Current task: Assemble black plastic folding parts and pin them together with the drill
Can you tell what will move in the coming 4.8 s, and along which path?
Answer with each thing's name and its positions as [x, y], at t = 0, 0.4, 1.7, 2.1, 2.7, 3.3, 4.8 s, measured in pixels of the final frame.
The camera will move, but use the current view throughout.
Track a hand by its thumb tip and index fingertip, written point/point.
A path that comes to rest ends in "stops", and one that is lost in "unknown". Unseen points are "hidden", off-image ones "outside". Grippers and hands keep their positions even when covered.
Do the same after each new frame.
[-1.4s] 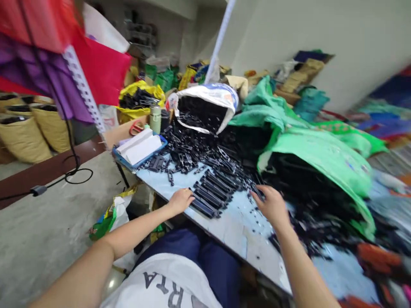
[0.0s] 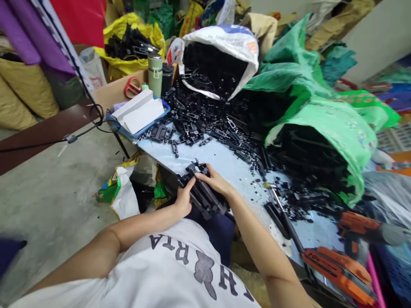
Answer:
bunch of black plastic folding assemblies: [202, 192] [150, 191] hidden hidden hidden hidden hidden
short black plastic link: [175, 149] [175, 149] [175, 149] [175, 149] [201, 169] [207, 176] [214, 175]
black plastic channel piece: hidden hidden hidden hidden [241, 137] [244, 123] hidden
left hand: [192, 178]/[192, 177] [140, 183]/[147, 181] unknown
right hand: [195, 174]/[197, 166] [146, 185]/[154, 160] [139, 193]/[142, 188] [179, 190]/[176, 187] [244, 143]/[244, 140] [246, 130]/[248, 127] unknown

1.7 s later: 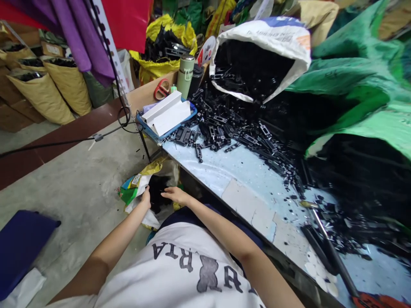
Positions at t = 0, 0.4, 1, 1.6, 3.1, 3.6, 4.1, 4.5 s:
short black plastic link: [198, 153] [198, 153] [227, 177] [234, 186] [245, 187] [252, 192] [245, 198] [241, 202]
black plastic channel piece: hidden hidden [278, 146] [283, 130] hidden [263, 198] [260, 205] [256, 203]
right hand: [161, 194]/[164, 190] [205, 198]/[200, 194] [282, 153]/[282, 149] [285, 139]/[288, 134] unknown

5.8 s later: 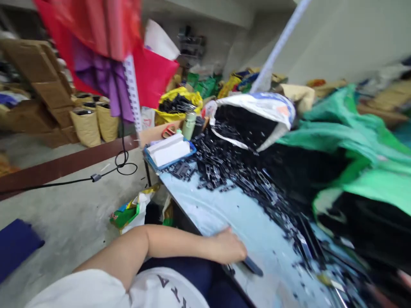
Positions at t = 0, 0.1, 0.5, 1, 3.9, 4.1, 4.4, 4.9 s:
black plastic channel piece: [249, 264] [244, 258] [238, 254] [225, 240] [238, 247] [242, 250] [246, 253] [246, 253]
long black plastic arm: hidden [319, 291] [269, 298] [254, 282] hidden [265, 290] stops
left hand: [242, 249]/[241, 247] [245, 254]/[245, 245] [240, 259]/[245, 252] [248, 285]/[253, 259] [241, 232]/[235, 230] unknown

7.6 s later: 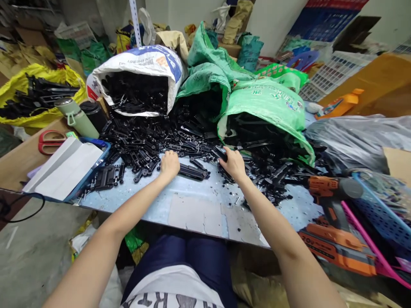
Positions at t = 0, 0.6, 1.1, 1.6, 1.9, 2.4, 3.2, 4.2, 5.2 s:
short black plastic link: [163, 161] [171, 180] [177, 209] hidden hidden hidden hidden hidden [182, 221]
black plastic channel piece: [220, 154] [198, 210] [191, 214] [181, 219] [193, 222] [199, 208] [181, 208] [202, 213] [196, 211]
long black plastic arm: hidden hidden hidden hidden hidden [244, 158] [201, 218] [220, 224] [220, 224]
left hand: [179, 161]/[178, 158] [170, 183]/[172, 177] [182, 212]/[183, 198] [175, 209]/[180, 196] [182, 216]/[185, 201] [192, 208]/[198, 201] [203, 228]/[201, 206] [232, 181]/[233, 183] [176, 204]/[180, 209]
right hand: [219, 160]/[222, 149] [201, 213]/[198, 200] unknown

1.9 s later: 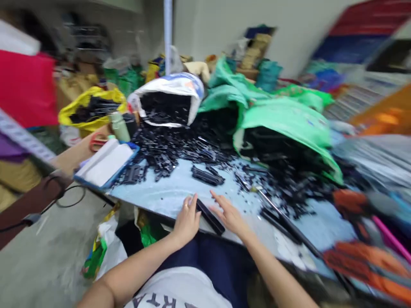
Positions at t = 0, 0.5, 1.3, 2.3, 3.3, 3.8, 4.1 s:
black plastic channel piece: [210, 216] [215, 208] [198, 205] [218, 213] [212, 211] stops
long black plastic arm: hidden [261, 168] [216, 221] [236, 230] [236, 230] [228, 225] [228, 224]
left hand: [200, 211]/[202, 199] [208, 208]/[214, 202] [219, 226]/[217, 206] [248, 188]/[249, 191] [194, 199]/[198, 206] [198, 204]/[200, 204] [197, 205]/[199, 205]
right hand: [214, 204]/[211, 191] [267, 171]/[262, 169] [226, 224]/[230, 222] [252, 211]/[250, 207] [235, 203]/[234, 206] [227, 215]/[228, 219] [231, 218]/[229, 217]

